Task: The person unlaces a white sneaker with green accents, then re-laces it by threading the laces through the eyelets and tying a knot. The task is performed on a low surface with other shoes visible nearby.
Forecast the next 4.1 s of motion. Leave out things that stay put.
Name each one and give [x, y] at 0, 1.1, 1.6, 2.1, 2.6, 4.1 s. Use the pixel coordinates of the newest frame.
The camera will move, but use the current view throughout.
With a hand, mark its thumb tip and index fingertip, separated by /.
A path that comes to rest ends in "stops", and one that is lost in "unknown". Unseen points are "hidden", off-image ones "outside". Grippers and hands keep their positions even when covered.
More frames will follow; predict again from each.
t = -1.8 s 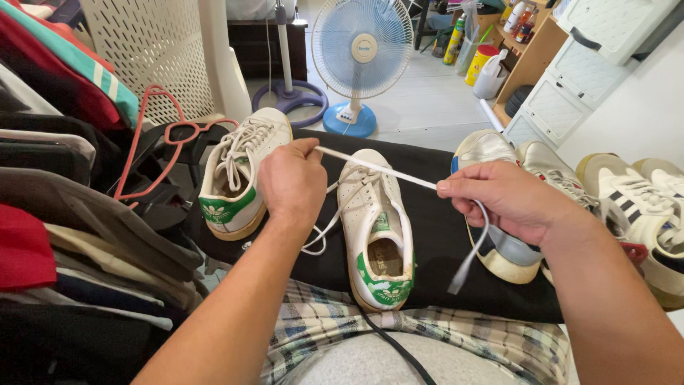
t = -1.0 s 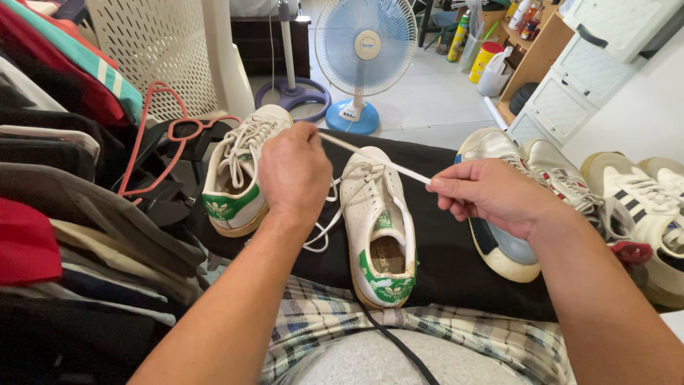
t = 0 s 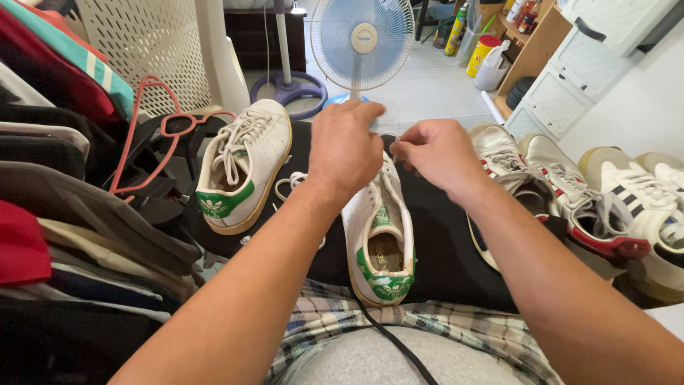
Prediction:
white shoelace: [391, 144] [382, 163] [387, 165] [386, 164] [384, 164] [346, 179]
left hand: [370, 133]/[382, 114] [379, 180]/[379, 178] [382, 180]/[384, 177] [383, 179]/[381, 176] [381, 181]/[377, 174] [325, 208]/[323, 213]
right hand: [393, 149]/[398, 148] [392, 168]/[396, 162] [393, 169]/[395, 161] [395, 168]/[395, 156] [388, 192]/[383, 153] [415, 192]/[415, 154]

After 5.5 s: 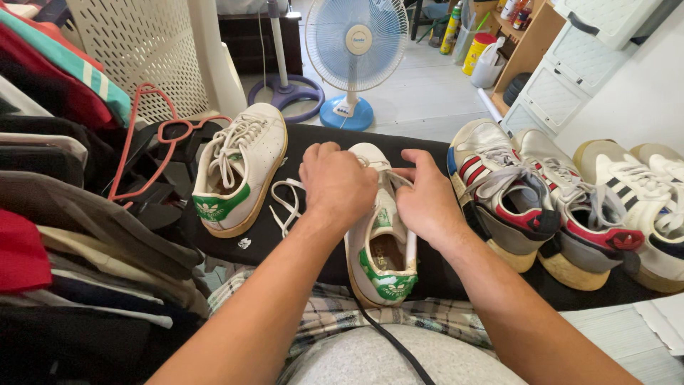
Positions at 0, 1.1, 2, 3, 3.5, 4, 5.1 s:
white shoelace: [374, 167] [299, 184] [378, 173] [394, 175] [392, 175] [356, 184] [388, 174]
left hand: [368, 171]/[353, 170] [385, 181]/[371, 169] [366, 174]/[347, 176] [384, 177]/[370, 175] [378, 168]/[357, 166] [328, 211]/[325, 218] [374, 171]/[349, 169]

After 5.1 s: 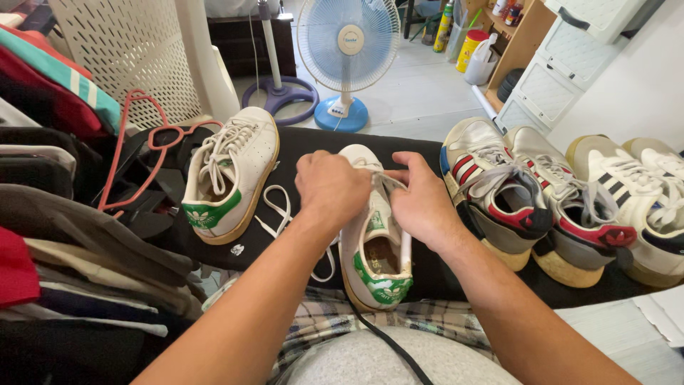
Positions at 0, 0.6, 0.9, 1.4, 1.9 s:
white shoelace: [378, 175] [355, 180] [377, 170] [384, 168] [372, 174]
left hand: [365, 173]/[340, 171] [322, 215]/[318, 220] [362, 177]/[356, 174] [374, 175]/[357, 168] [364, 172]/[337, 174]

